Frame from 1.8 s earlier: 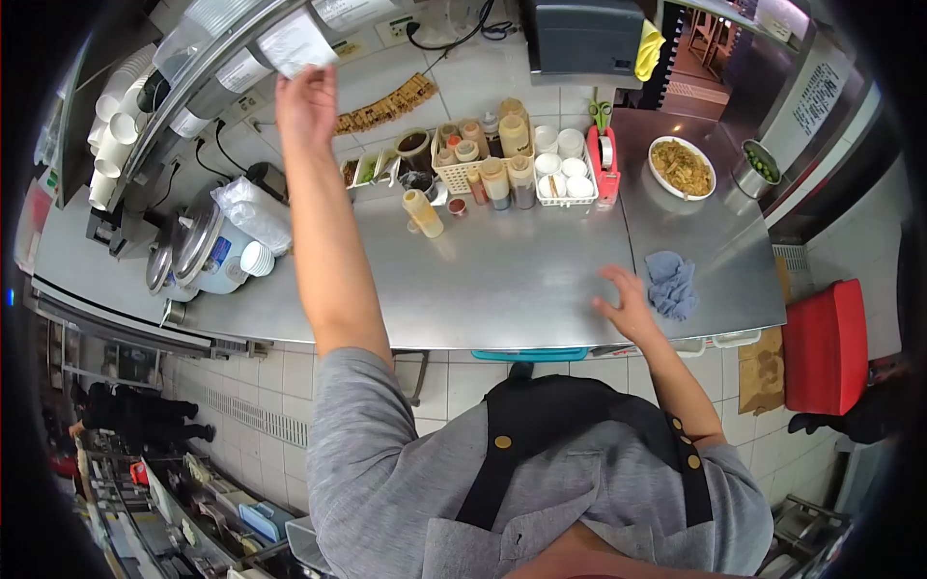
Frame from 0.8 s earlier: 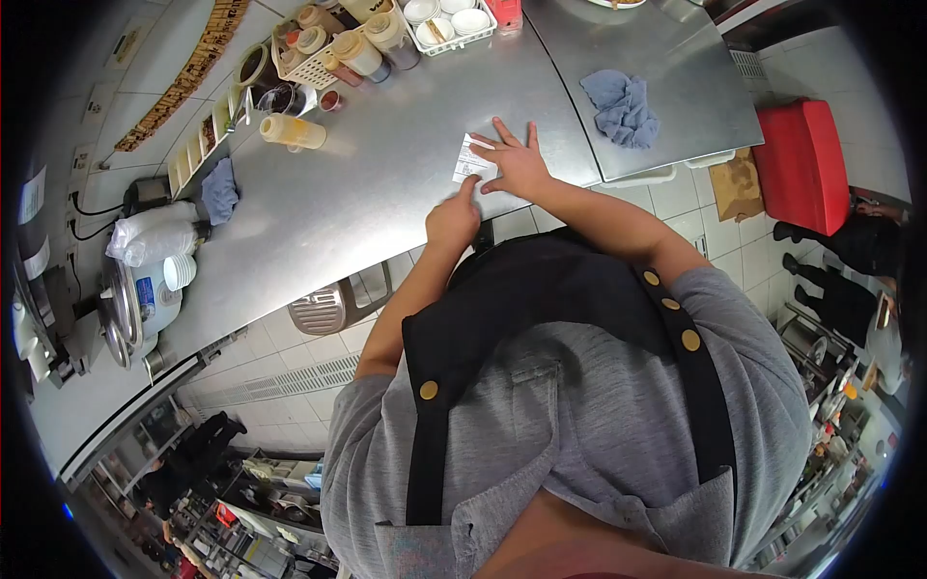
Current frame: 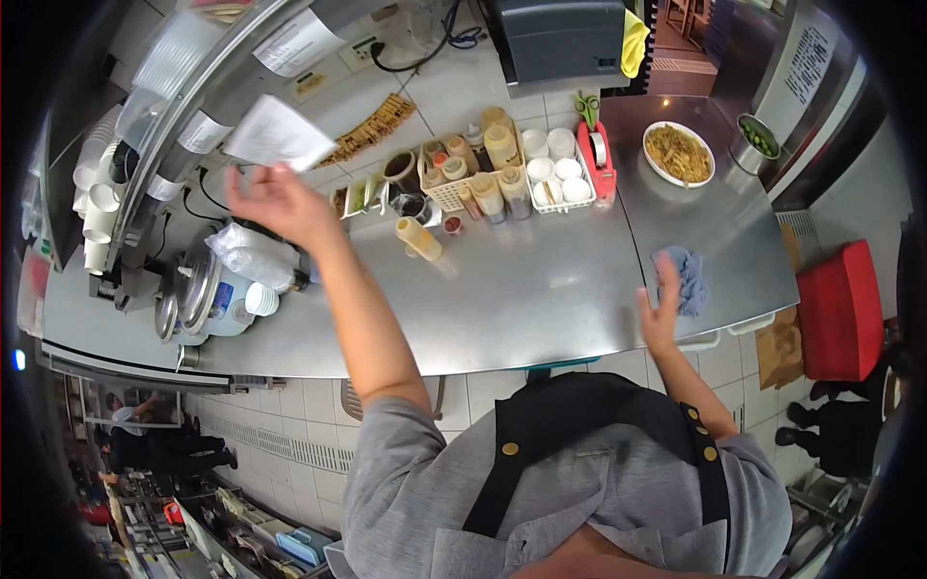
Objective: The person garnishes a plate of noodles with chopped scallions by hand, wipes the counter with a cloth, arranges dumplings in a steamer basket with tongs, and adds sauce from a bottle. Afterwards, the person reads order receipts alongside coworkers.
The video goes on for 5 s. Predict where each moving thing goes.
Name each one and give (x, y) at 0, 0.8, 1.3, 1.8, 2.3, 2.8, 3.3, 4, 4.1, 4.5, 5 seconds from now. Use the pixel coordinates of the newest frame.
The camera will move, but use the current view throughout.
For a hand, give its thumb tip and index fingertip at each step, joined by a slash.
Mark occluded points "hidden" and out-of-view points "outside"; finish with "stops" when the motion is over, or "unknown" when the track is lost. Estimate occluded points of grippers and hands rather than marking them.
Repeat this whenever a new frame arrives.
white paper order receipt: (278, 136) (239, 97) (239, 97) (239, 97) (239, 97) (239, 97) (239, 97) (239, 97) (239, 97) hidden hidden
crumpled blue cloth: (685, 281) (685, 281) (681, 278) (593, 225) (581, 233) stops
bamboo dumpling steamer on white plate: hidden (850, 431) (850, 431) (850, 431) (732, 265) (720, 267) (701, 283) (486, 309) (450, 312) (381, 305) (379, 300)
bamboo steamer of two buns on white plate: hidden (818, 239) (818, 239) (818, 239) (766, 222) (748, 233) (733, 240) (631, 279) (598, 285) (471, 292) (450, 293)
left hand: (288, 167)/(261, 161) (579, 242)/(578, 205) (666, 297)/(679, 292) (630, 257)/(632, 240) (681, 270)/(675, 268) (674, 270)/(669, 269) (664, 272)/(664, 265) (458, 330)/(451, 324) (428, 330)/(423, 328) (361, 316)/(366, 314) (355, 264)/(356, 258)
right hand: (645, 291)/(663, 263) (645, 335)/(654, 319) (693, 366)/(698, 354) (798, 301)/(800, 297) (768, 258)/(767, 254) (751, 268)/(759, 263) (738, 273)/(748, 270) (658, 294)/(662, 279) (630, 297)/(632, 282) (514, 300)/(514, 286) (537, 291)/(548, 280)

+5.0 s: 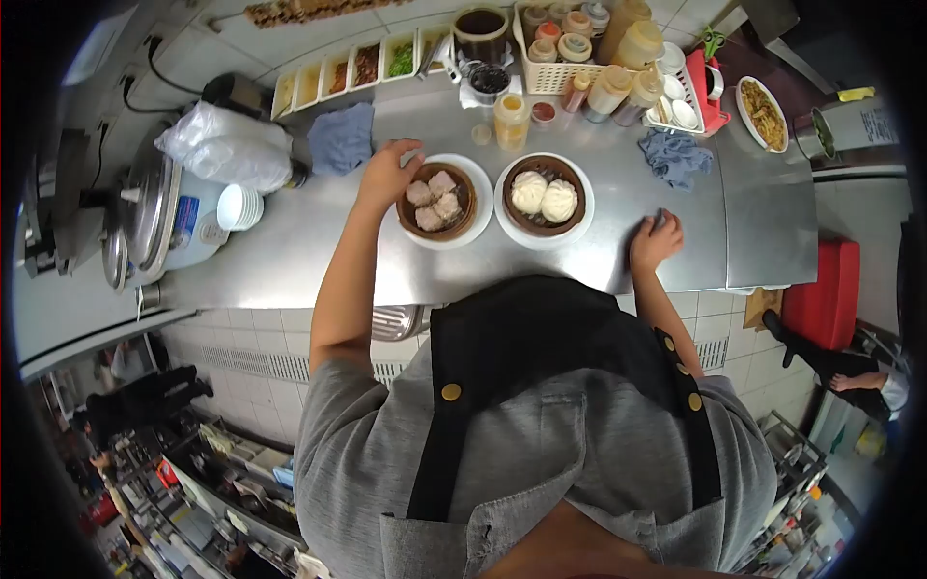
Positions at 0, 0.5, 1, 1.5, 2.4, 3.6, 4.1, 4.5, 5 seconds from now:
small metal tongs: (433, 55) (433, 55) (425, 41) (330, 94) (514, 200) (400, 183) (399, 184) (361, 193) (382, 189)
pale pink dumpling: (419, 193) (419, 193) (419, 193) (419, 193) (419, 193) (419, 193) (418, 191) (382, 166) (410, 184)
left hand: (418, 152)/(416, 142) (568, 42)/(566, 37) (430, 58)/(412, 51) (343, 126)/(331, 125) (493, 248)/(496, 251) (385, 184)/(393, 165) (380, 188)/(385, 176) (346, 204)/(360, 197) (367, 201)/(366, 182)
right hand: (648, 218)/(662, 209) (649, 215)/(662, 207) (648, 213)/(663, 205) (645, 214)/(660, 205) (521, 171)/(507, 177) (662, 239)/(673, 231) stops

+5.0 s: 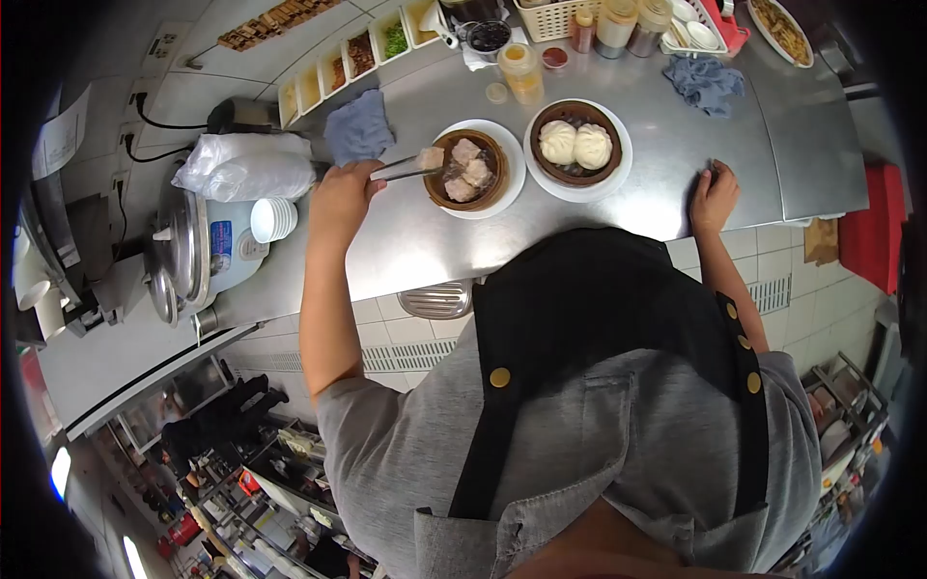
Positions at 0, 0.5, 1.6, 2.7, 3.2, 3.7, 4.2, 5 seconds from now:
small metal tongs: (400, 169) (418, 168) (407, 145) (442, 145) (457, 178) (428, 174) (449, 178) (437, 166)
pale pink dumpling: (430, 158) (446, 168) stops
pale pink dumpling: (465, 151) (465, 151) (442, 131) (463, 147) stops
pale pink dumpling: (477, 172) (477, 172) (477, 172) (477, 172) (479, 171) (461, 168) (483, 164) (462, 144)
left hand: (386, 185)/(383, 166) (405, 180)/(401, 160) (391, 160)/(392, 148) (432, 154)/(425, 142) (439, 191)/(427, 186) (406, 194)/(406, 180) (433, 191)/(424, 170) (417, 184)/(419, 177)

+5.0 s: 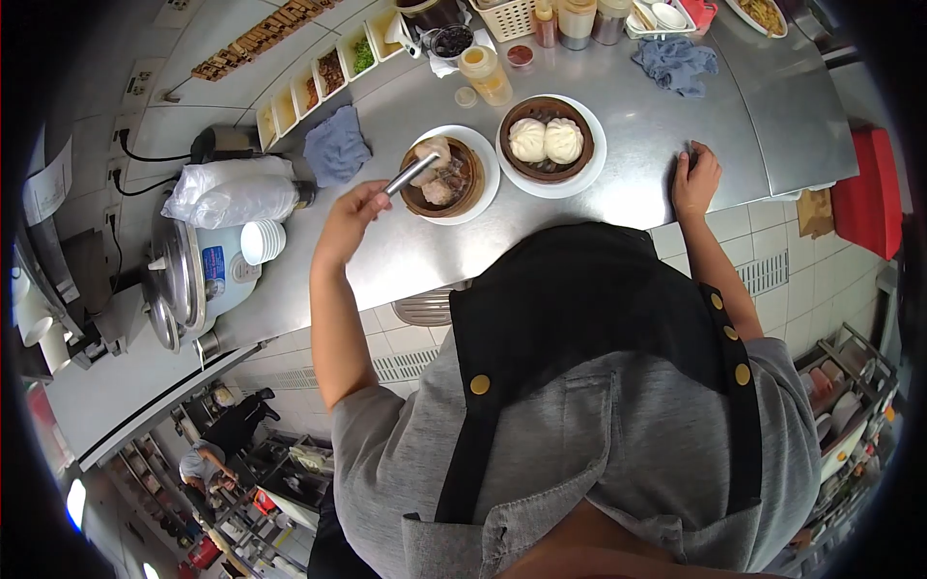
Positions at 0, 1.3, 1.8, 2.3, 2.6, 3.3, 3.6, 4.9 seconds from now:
small metal tongs: (407, 177) (420, 194) (413, 202) (382, 224) (398, 209) (407, 208) (345, 58) (409, 30)
pale pink dumpling: (433, 152) (450, 174) stops
pale pink dumpling: (437, 191) (437, 191) (435, 196) (397, 196) (420, 192) (434, 192) stops
left hand: (389, 196)/(391, 189) (411, 212)/(397, 193) (401, 216)/(394, 205) (371, 242)/(381, 234) (377, 228)/(380, 220) (386, 219)/(371, 207) (330, 79)/(343, 85) (408, 35)/(397, 32)

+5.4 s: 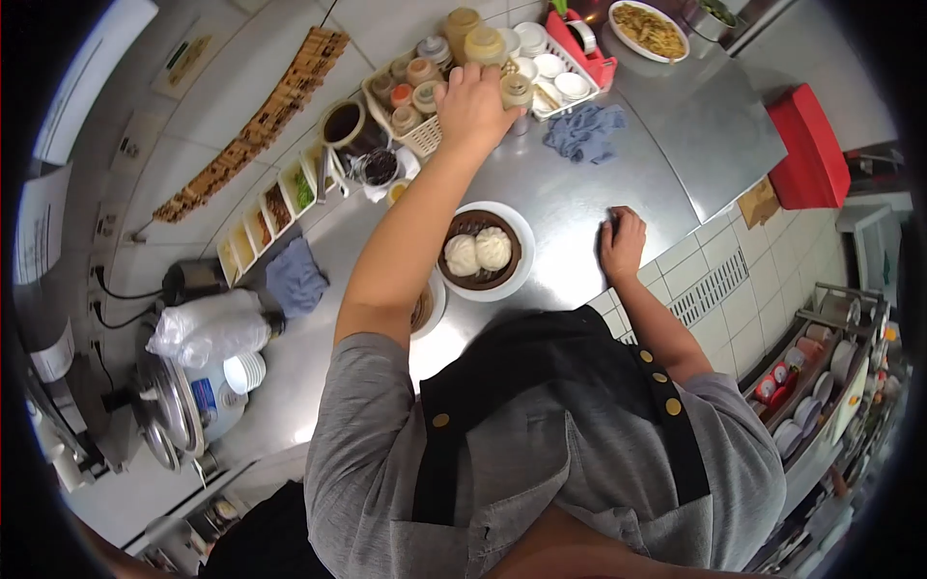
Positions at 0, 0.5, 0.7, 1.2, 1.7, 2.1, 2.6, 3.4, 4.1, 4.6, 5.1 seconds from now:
bamboo dumpling steamer on white plate: (426, 303) (426, 303) (426, 303) (426, 303) (426, 303) (426, 303) (426, 303) (426, 303) (426, 303) (394, 298) (395, 295)
squeeze bottle of dark sauce: (516, 100) (516, 100) (516, 100) (320, 210) (336, 351) (317, 333) (341, 334) (331, 288) (534, 124) stops
left hand: (518, 110)/(497, 72) (544, 123)/(537, 87) (545, 138)/(542, 102) (322, 222)/(277, 179) (359, 346)/(339, 324) (343, 323)/(341, 304) (369, 328)/(370, 311) (343, 296)/(293, 286) (551, 139)/(534, 105) (370, 326)/(364, 316) (376, 326)/(370, 312)
right hand: (609, 224)/(616, 211) (611, 226)/(618, 212) (610, 227)/(617, 211) (634, 221)/(634, 205) (651, 199)/(651, 186) (652, 203)/(654, 189) (645, 204)/(647, 190) (624, 211)/(628, 195) (613, 221)/(607, 217) (524, 239)/(519, 216) (522, 240)/(518, 216)

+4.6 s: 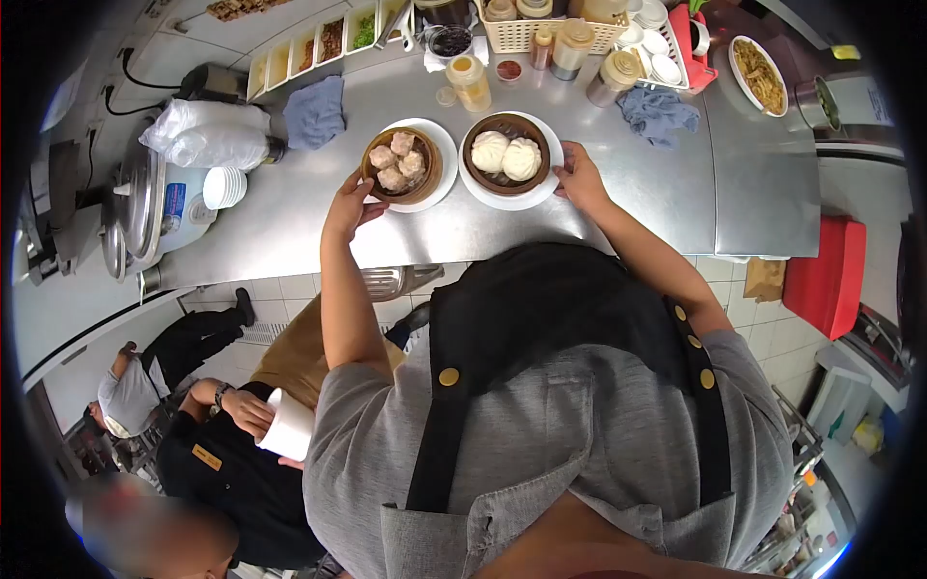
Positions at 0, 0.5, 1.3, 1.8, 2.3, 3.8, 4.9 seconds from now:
crumpled blue cloth: (659, 114) (659, 114) (659, 114) (659, 114) (650, 136) (692, 230) (663, 247)
bamboo dumpling steamer on white plate: (404, 165) (406, 162) (421, 167) (430, 163) (430, 163) (426, 167) (435, 172)
bamboo steamer of two buns on white plate: (507, 156) (505, 156) (575, 182) (628, 209) (642, 212) (620, 150) (620, 150)
left hand: (368, 180)/(367, 169) (375, 181)/(374, 168) (392, 192)/(383, 184) (633, 142)/(647, 137) (620, 159)/(648, 160) (402, 199)/(387, 199) (418, 203)/(402, 203)
right hand: (555, 169)/(560, 147) (551, 169)/(559, 147) (606, 203)/(616, 192) (651, 240)/(660, 227) (663, 238)/(670, 233) (701, 204)/(698, 199) (667, 237)/(667, 233)

